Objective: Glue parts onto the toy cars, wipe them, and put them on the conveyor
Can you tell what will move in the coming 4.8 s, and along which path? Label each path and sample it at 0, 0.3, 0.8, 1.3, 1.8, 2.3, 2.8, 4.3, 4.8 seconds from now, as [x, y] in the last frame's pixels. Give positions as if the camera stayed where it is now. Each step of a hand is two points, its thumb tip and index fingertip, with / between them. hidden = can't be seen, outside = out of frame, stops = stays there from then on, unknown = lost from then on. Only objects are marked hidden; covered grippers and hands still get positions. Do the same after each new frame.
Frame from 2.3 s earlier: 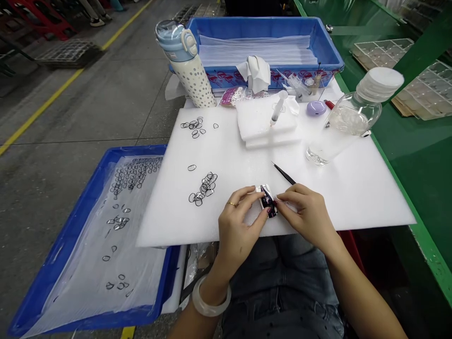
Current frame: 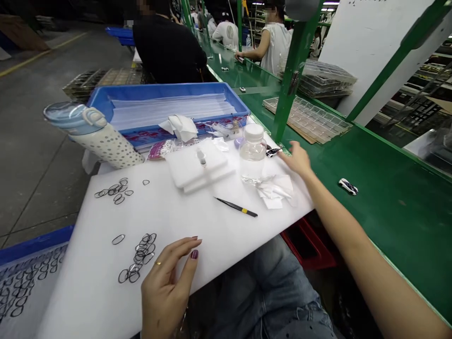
black and white toy car: [273, 151] [282, 157] [215, 251] [216, 249] [219, 237] [217, 237] [216, 238] stops
glue syringe: [202, 158] [202, 158] [202, 158] [202, 148] [207, 208] [231, 205] [229, 213] [183, 169] [183, 169]
white wiping cloth: [275, 191] [275, 191] [275, 191] [275, 191] [275, 191] hidden hidden [269, 192] [263, 212]
left hand: [195, 252]/[198, 245] [201, 254]/[200, 246] [218, 266]/[205, 229] [221, 262]/[217, 232] [228, 239]/[219, 225] [224, 240]/[218, 227] [224, 239]/[218, 228] [196, 252]/[192, 235] [120, 277]/[128, 269]
right hand: [280, 153]/[291, 145] [275, 162]/[286, 150] [212, 264]/[195, 236] [193, 151]/[198, 161] [214, 198]/[216, 223] [235, 187]/[236, 219] [238, 185]/[235, 224] [271, 181]/[269, 180] unknown

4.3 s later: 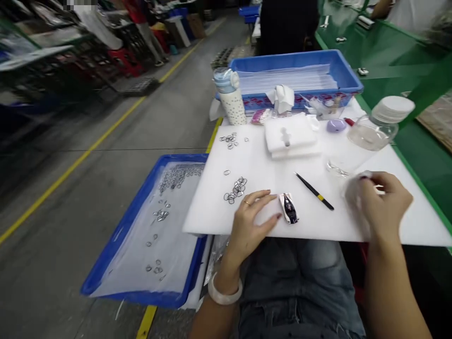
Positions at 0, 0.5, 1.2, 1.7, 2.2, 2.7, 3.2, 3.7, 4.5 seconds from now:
white wiping cloth: [359, 191] [349, 209] [328, 246] [310, 234] [303, 214] [317, 195] [298, 203] [295, 202] [301, 204]
small black-rimmed oval part: hidden [228, 199] [285, 206] [294, 211] [288, 212] [283, 208] hidden hidden hidden
left hand: [270, 209]/[271, 194] [224, 197]/[227, 195] [280, 206]/[286, 209] [292, 214]/[293, 209] [285, 214]/[285, 210] [284, 211]/[284, 205] [286, 212]/[287, 201] [284, 212]/[286, 199] [288, 216]/[287, 198]

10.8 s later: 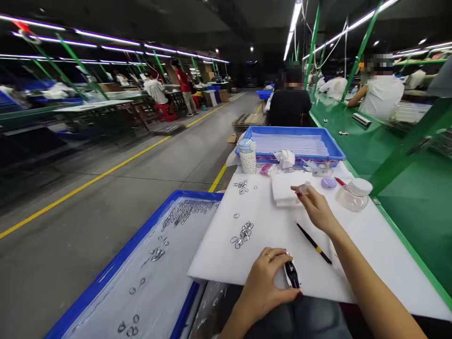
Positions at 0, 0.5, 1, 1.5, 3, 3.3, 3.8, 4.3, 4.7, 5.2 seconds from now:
black and white toy car: [291, 274] [296, 269] [299, 272] [297, 268] [294, 280] [291, 260] [290, 256] stops
glue syringe: [302, 189] [291, 178] [296, 194] [322, 240] hidden [287, 192] stops
white wiping cloth: [339, 256] [339, 256] [339, 256] [339, 256] [339, 256] [330, 230] [342, 252] [411, 258] [396, 194] [368, 222]
clear bottle with white cap: [351, 200] [351, 200] [351, 200] [351, 200] [351, 200] [351, 200] [351, 200] [351, 200] [346, 202] [381, 199]
left hand: [292, 296]/[292, 261] [304, 286]/[298, 256] [304, 285]/[297, 256] [304, 272]/[296, 254] [297, 288]/[296, 261] [295, 273]/[300, 257] [228, 242]/[230, 237] [231, 239]/[236, 235] [232, 238]/[234, 240] [261, 257]/[268, 260]
right hand: [293, 192]/[290, 196] [286, 180]/[285, 182] [291, 190]/[288, 196] [347, 227]/[329, 256] unknown

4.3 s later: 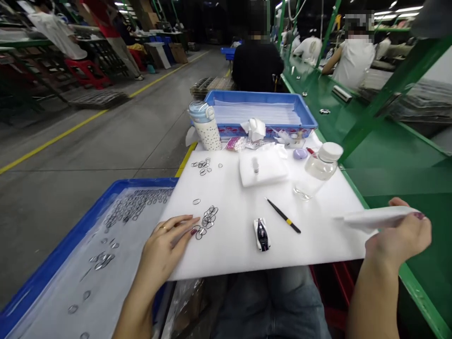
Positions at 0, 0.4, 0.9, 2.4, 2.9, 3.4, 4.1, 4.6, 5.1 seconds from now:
black and white toy car: [261, 234] [261, 234] [261, 234] [261, 234] [262, 233] [263, 236] [263, 239] [265, 240] [308, 225]
white wiping cloth: [374, 219] [371, 158] [339, 189] [293, 241] [274, 235] [272, 234] [275, 242] [301, 210] [330, 224]
clear bottle with white cap: [319, 169] [321, 172] [354, 166] [319, 172] stops
small black-rimmed oval part: hidden hidden hidden [264, 254] [267, 239] hidden hidden hidden hidden
left hand: [192, 227]/[200, 221] [191, 227]/[196, 227] [228, 241]/[237, 242] [262, 254]/[263, 247] [261, 241]/[266, 234] [258, 239]/[261, 226] [264, 245]/[265, 225] [258, 240]/[263, 227] [246, 236]/[251, 233]
right hand: [406, 207]/[394, 212] [327, 153]/[331, 147] [369, 158]/[358, 165] [295, 245]/[289, 244] [273, 235]/[269, 234] [271, 233]/[268, 234] [280, 247]/[273, 242] [302, 219]/[296, 211] [307, 233]/[307, 213]

